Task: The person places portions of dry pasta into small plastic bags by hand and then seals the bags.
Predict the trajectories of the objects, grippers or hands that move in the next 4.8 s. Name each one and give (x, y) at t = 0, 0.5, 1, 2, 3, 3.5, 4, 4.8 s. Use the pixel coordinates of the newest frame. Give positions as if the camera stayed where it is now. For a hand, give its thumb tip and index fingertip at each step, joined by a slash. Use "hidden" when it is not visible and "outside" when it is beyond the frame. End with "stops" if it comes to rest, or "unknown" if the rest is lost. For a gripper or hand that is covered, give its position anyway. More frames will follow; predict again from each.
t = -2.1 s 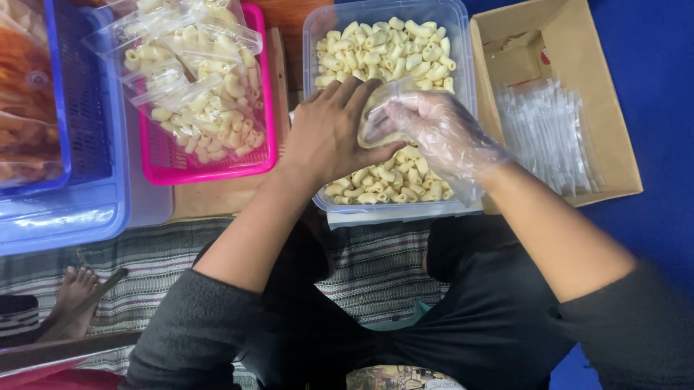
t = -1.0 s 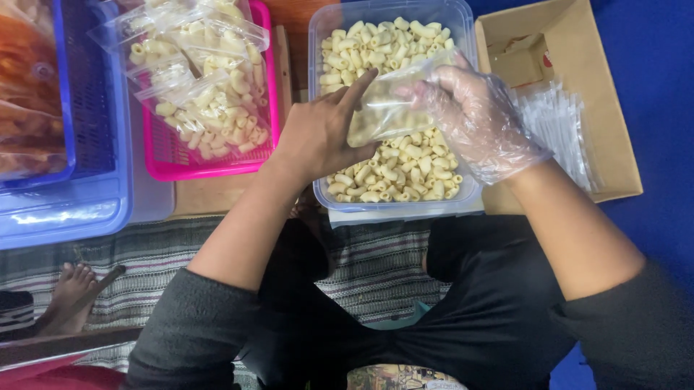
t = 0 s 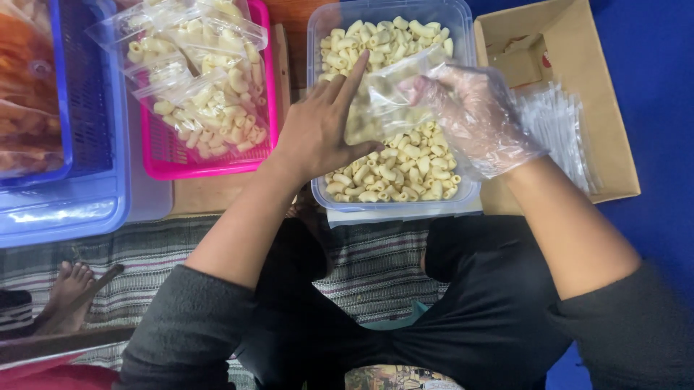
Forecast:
small clear zip bag: (399, 91) (357, 87) (358, 103) (356, 107) (388, 89) (351, 70) (348, 76) (383, 95)
left hand: (382, 147)/(364, 55) (380, 113)/(366, 61) (398, 125)/(377, 64) (388, 127)/(362, 63) (415, 114)/(395, 56) (377, 86)/(345, 46) (372, 90)/(343, 51) (398, 119)/(383, 63)
right hand: (416, 82)/(408, 90) (370, 114)/(350, 102) (384, 87)/(358, 99) (349, 78)/(352, 99) (404, 38)/(393, 70) (352, 157)/(369, 119) (344, 185)/(352, 159) (404, 56)/(396, 63)

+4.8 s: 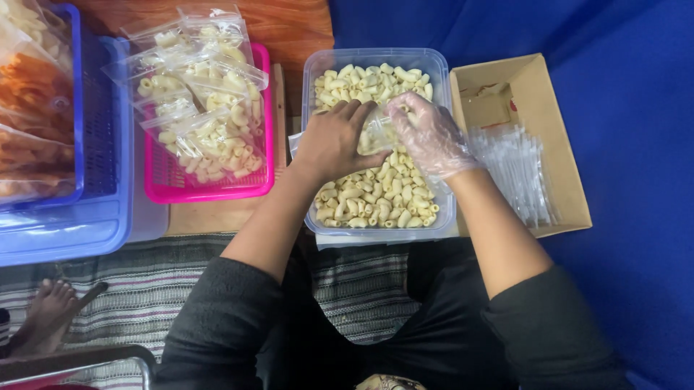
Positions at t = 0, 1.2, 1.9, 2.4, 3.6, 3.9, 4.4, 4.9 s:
small clear zip bag: (373, 135) (377, 125) (341, 103) (350, 119) (357, 114) (351, 118) (350, 119) (364, 128)
left hand: (386, 156)/(374, 108) (392, 146)/(374, 98) (363, 97)/(352, 71) (374, 137)/(355, 84) (372, 138)/(351, 90) (366, 138)/(343, 90) (364, 143)/(343, 95) (380, 150)/(364, 102)
right hand: (392, 107)/(385, 110) (397, 89)/(380, 78) (412, 75)/(411, 54) (335, 208)/(346, 161) (380, 102)/(383, 82) (330, 198)/(352, 152) (360, 171)/(363, 172) (402, 77)/(399, 77)

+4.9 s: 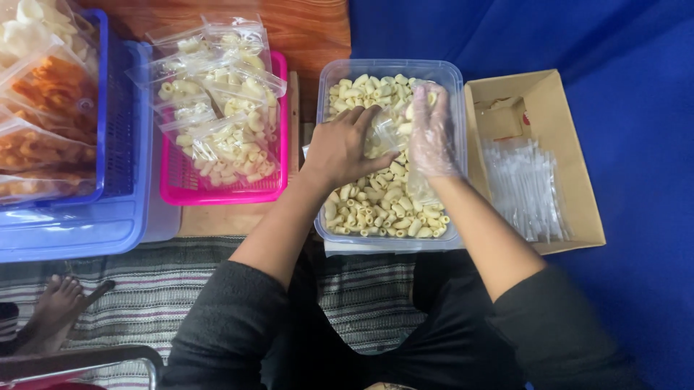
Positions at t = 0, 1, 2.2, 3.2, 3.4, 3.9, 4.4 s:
small clear zip bag: (378, 138) (376, 141) (384, 146) (390, 166) (398, 181) (392, 196) (385, 202)
left hand: (394, 159)/(379, 111) (396, 159)/(380, 112) (401, 167)/(385, 118) (414, 184)/(408, 131) (430, 208)/(423, 142) (408, 203)/(399, 187) (394, 175)/(393, 187)
right hand: (418, 89)/(414, 88) (379, 109)/(383, 97) (427, 102)/(418, 78) (393, 164)/(385, 148) (412, 183)/(408, 184) (430, 181)/(418, 162) (407, 201)/(396, 182)

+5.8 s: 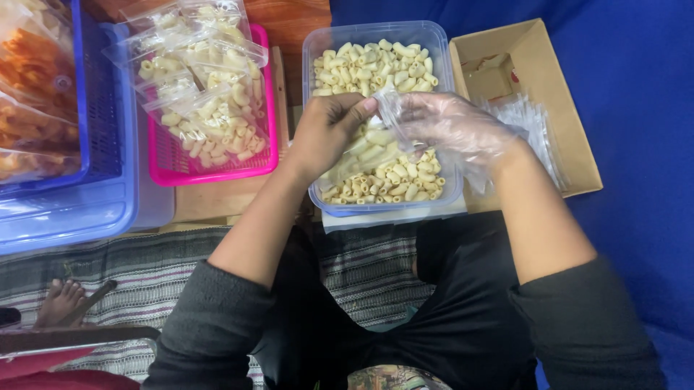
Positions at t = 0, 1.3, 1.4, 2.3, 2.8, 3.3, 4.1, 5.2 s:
small clear zip bag: (367, 144) (364, 140) (364, 125) (361, 124) (358, 116) (360, 129) (362, 144) (357, 153)
left hand: (373, 107)/(374, 127) (370, 101)/(375, 120) (361, 87)/(368, 113) (376, 103)/(379, 102) (360, 84)/(371, 95) (361, 99)/(370, 112) (369, 110)/(375, 126) (377, 122)/(377, 138)
right hand: (397, 134)/(386, 110) (391, 120)/(371, 90) (398, 105)/(394, 86) (383, 126)/(391, 105) (376, 107)/(384, 94) (384, 122)/(382, 116) (385, 133)/(378, 130) (372, 157)/(368, 156)

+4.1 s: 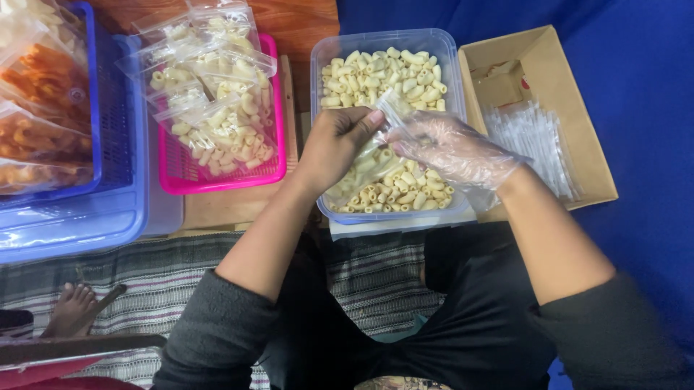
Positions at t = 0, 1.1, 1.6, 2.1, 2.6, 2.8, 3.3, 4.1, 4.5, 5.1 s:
small clear zip bag: (369, 154) (364, 163) (363, 153) (358, 135) (348, 136) (350, 139) (351, 143) (355, 141) (355, 138) (363, 140)
handful of dry macaroni: hidden hidden hidden hidden hidden hidden (394, 123) (387, 131) (395, 123) (406, 111)
left hand: (376, 119)/(382, 135) (384, 131)/(384, 147) (379, 117)/(382, 135) (362, 103)/(365, 125) (352, 110)/(351, 129) (354, 113)/(354, 135) (355, 117)/(353, 134) (359, 117)/(359, 134) (357, 112)/(354, 128) (370, 109)/(367, 136)
right hand: (392, 143)/(385, 140) (379, 167)/(375, 166) (385, 146)/(387, 143) (427, 80)/(405, 108) (385, 186)/(381, 173) (387, 171)/(382, 158) (404, 127)/(398, 117) (391, 130)/(382, 125) (387, 140)/(375, 114) (412, 105)/(408, 97)

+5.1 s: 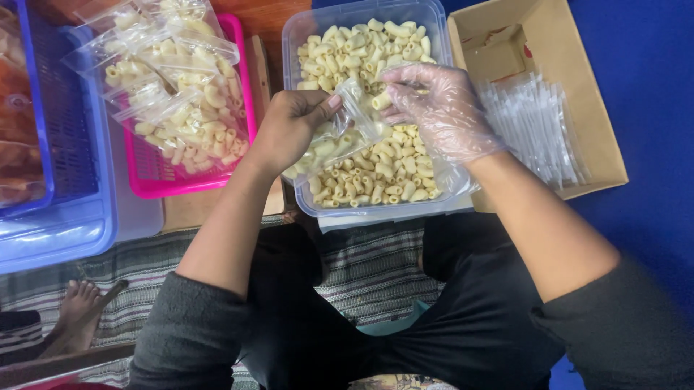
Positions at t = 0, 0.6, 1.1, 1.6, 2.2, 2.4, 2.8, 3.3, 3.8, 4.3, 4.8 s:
small clear zip bag: (336, 134) (335, 135) (333, 136) (331, 136) (330, 142) (330, 139) (329, 143) (329, 150) (335, 164) (335, 148) (328, 133)
handful of dry macaroni: (382, 100) (385, 101) (389, 100) (384, 108) (377, 113) (369, 114) (364, 116) (382, 111) hidden hidden hidden
left hand: (341, 99)/(340, 129) (341, 99)/(346, 125) (338, 100)/(345, 127) (338, 100)/(342, 131) (342, 105)/(346, 124) (344, 104)/(348, 123) (337, 103)/(343, 134) (342, 112)/(345, 132) (353, 138)/(356, 154) (353, 124)/(357, 137) (331, 102)/(334, 118)
right hand: (387, 92)/(383, 82) (389, 96)/(383, 85) (389, 104)/(382, 85) (379, 119)/(376, 93) (380, 117)/(364, 99) (376, 115)/(354, 85) (368, 121)/(364, 90) (368, 131)/(358, 82) (369, 174)/(373, 162) (356, 153)/(354, 141) (359, 85)/(352, 115)

